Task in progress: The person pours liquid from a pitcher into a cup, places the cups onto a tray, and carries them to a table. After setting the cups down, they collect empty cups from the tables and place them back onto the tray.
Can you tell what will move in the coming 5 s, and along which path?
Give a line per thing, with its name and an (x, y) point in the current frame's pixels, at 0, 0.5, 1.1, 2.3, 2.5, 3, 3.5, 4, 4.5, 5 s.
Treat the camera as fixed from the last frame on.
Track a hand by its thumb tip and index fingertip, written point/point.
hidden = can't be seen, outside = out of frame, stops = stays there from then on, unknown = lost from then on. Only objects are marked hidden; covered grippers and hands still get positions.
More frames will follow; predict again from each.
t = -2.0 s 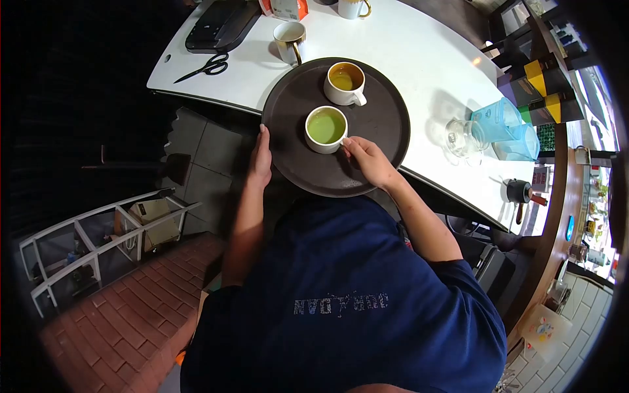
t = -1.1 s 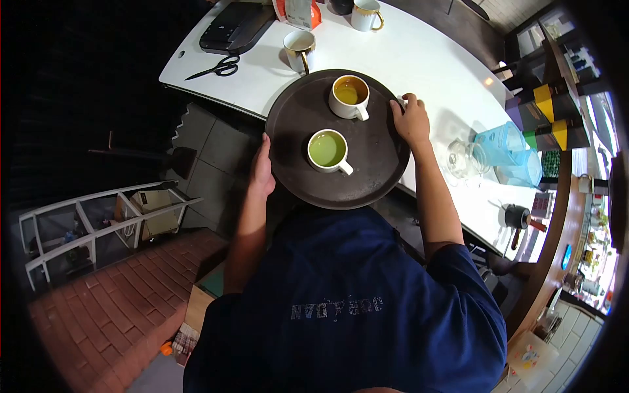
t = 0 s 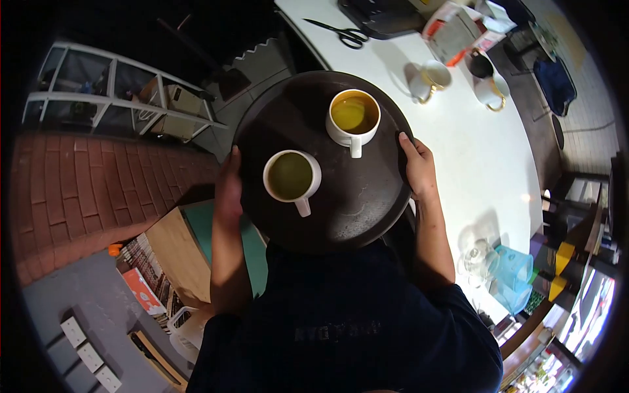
round dark serving tray: (323, 161) (201, 100) (199, 9) outside outside outside outside outside outside outside
white mug of green tea: (292, 177) (178, 118) (177, 21) outside outside outside outside outside outside outside
white mug of amber tea: (353, 117) (201, 54) outside outside outside outside outside outside outside outside
left hand: (235, 144)/(253, 139) (145, 103)/(160, 98) (156, 18)/(168, 17) outside outside outside outside outside outside outside
right hand: (404, 132)/(394, 137) (266, 53)/(263, 60) outside outside outside outside outside outside outside outside

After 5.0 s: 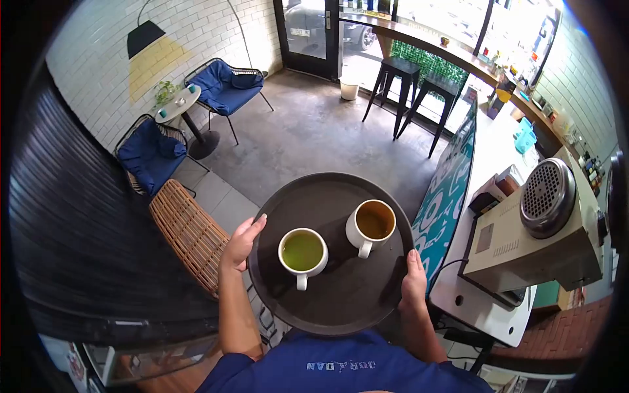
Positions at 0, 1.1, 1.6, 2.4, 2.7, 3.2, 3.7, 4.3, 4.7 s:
round dark serving tray: (331, 253) (385, 127) (377, 86) (383, 54) (382, 52) (373, 44) (362, 39) (365, 37) (370, 37)
white mug of green tea: (303, 253) (365, 120) (363, 83) (372, 52) (371, 50) (365, 43) (356, 40) (359, 38) (362, 37)
white mug of amber tea: (371, 224) (415, 124) (402, 84) (399, 51) (395, 48) (383, 33) (369, 30) (370, 24) (385, 15)
left hand: (262, 215)/(264, 215) (347, 101)/(357, 109) (349, 67)/(358, 73) (356, 46)/(365, 50) (356, 41)/(363, 44) (350, 37)/(357, 39) (340, 36)/(346, 37) (345, 34)/(349, 35) (348, 31)/(353, 33)
right hand: (414, 249)/(408, 244) (440, 145)/(436, 149) (421, 101)/(421, 108) (410, 55)/(415, 59) (404, 42)/(409, 39) (383, 34)/(381, 37) (372, 30)/(370, 34) (375, 24)/(374, 27) (391, 16)/(389, 19)

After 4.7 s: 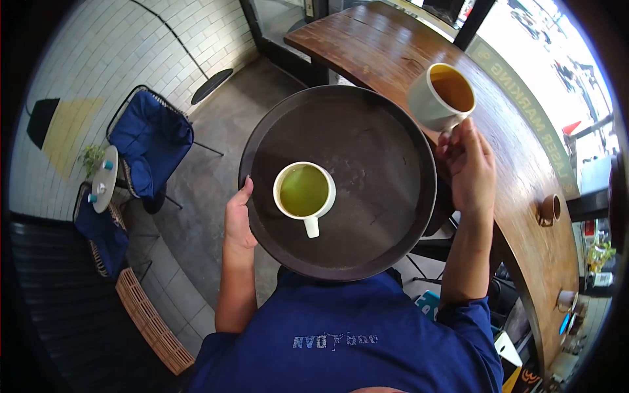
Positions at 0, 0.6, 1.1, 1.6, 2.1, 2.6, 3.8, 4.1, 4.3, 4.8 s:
round dark serving tray: (337, 183) (379, 184) (393, 183) (414, 187) (416, 186) (405, 177) (251, 147) (235, 165) (244, 167) (266, 147)
white mug of green tea: (304, 192) (346, 183) (360, 180) (378, 176) (383, 175) (375, 167) (307, 83) (360, 44) (380, 27) (377, 25)
white mug of amber tea: (441, 96) (513, 133) (510, 130) (515, 137) stops
left hand: (250, 175)/(274, 168) (295, 146)/(320, 146) (309, 142)/(338, 144) (338, 132)/(363, 141) (345, 133)/(366, 139) (324, 126)/(350, 133) (179, 152)/(197, 143) (192, 164)/(198, 162) (205, 164)/(207, 153) (221, 148)/(224, 136)
right hand: (471, 120)/(453, 134) (525, 146)/(513, 151) (519, 139)/(509, 142) (523, 144)/(512, 147) (520, 143)/(509, 146) (521, 148)/(522, 150) (339, 103)/(323, 121) (382, 54)/(370, 66) (394, 35)/(387, 45) (385, 27)/(380, 35)

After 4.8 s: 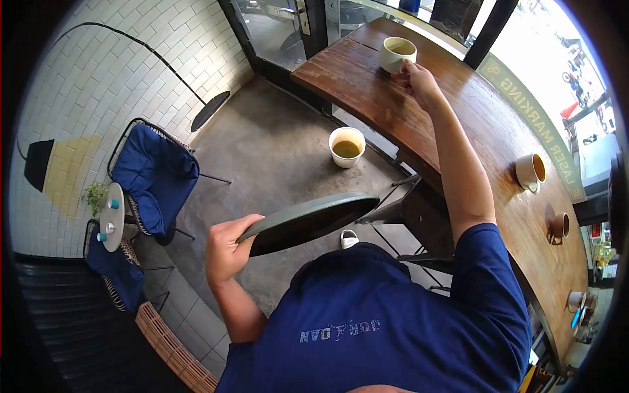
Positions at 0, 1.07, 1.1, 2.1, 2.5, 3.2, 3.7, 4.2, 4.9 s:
round dark serving tray: (308, 222) (198, 223) (188, 226) (110, 218) (104, 239) (102, 240) (102, 235) (101, 237) (123, 247)
small teal cup: (113, 203) (113, 203) (113, 203) (113, 203) (113, 203) (113, 203) (116, 204) (99, 191) (120, 220)
left hand: (258, 226)/(260, 214) (168, 238)/(166, 231) (160, 244)/(158, 237) (98, 253)/(103, 251) (98, 270)/(104, 272) (97, 264)/(97, 263) (94, 254)/(96, 255) (95, 258)/(95, 257) (113, 246)/(113, 246)
right hand: (406, 58)/(401, 67) (252, 135)/(258, 145) (244, 139)/(249, 151) (121, 175)/(127, 181) (106, 199)/(112, 205) (117, 204)/(120, 195) (119, 210)/(118, 201) (103, 197)/(102, 186) (127, 224)/(130, 211)

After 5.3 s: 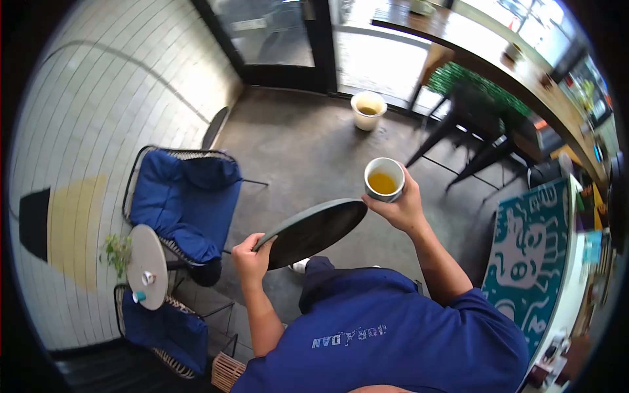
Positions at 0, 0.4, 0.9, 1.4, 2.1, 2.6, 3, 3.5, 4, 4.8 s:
round dark serving tray: (311, 233) (399, 206) (378, 130) (364, 97) (387, 92) (387, 106) (317, 169) (287, 188) (236, 208) (193, 303)
small teal cup: (384, 181) (477, 180) (434, 107) (390, 69) (378, 67) (381, 70) (370, 76) (294, 68) (196, 164) (148, 294)
left hand: (276, 232)/(267, 234) (368, 185)/(353, 190) (352, 121)/(345, 121) (338, 99)/(332, 101) (369, 103)/(365, 99) (369, 120)/(364, 117) (294, 212)/(296, 219) (284, 247)/(284, 233) (241, 266)/(239, 249) (214, 351)/(209, 338)
right hand: (368, 194)/(379, 166) (459, 186)/(472, 165) (421, 115)/(431, 102) (384, 76)/(388, 69) (376, 61)/(373, 72) (375, 72)/(376, 71) (364, 85)/(363, 78) (289, 82)/(283, 72) (207, 179)/(188, 165) (165, 300)/(134, 287)

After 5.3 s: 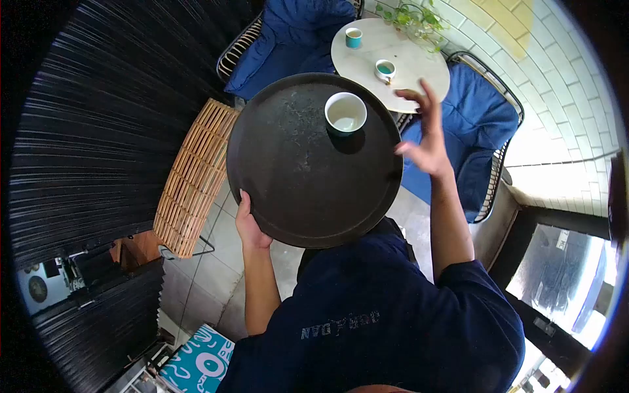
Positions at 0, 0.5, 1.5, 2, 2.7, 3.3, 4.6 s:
round dark serving tray: (337, 151) (286, 81) (288, 74) (320, 108) (461, 269) (486, 329) hidden
small teal cup: (366, 115) (305, 57) (318, 57) (365, 108) (483, 284) (492, 345) hidden
small teal cup: (354, 37) (354, 37) (384, 13) (450, 178) (455, 373) outside (484, 351)
right hand: (393, 138)/(421, 79) (352, 42)/(372, 36) (370, 14)/(389, 11) (438, 168)/(462, 176) (455, 362)/(460, 372) (464, 388)/outside (489, 349)/(482, 348)

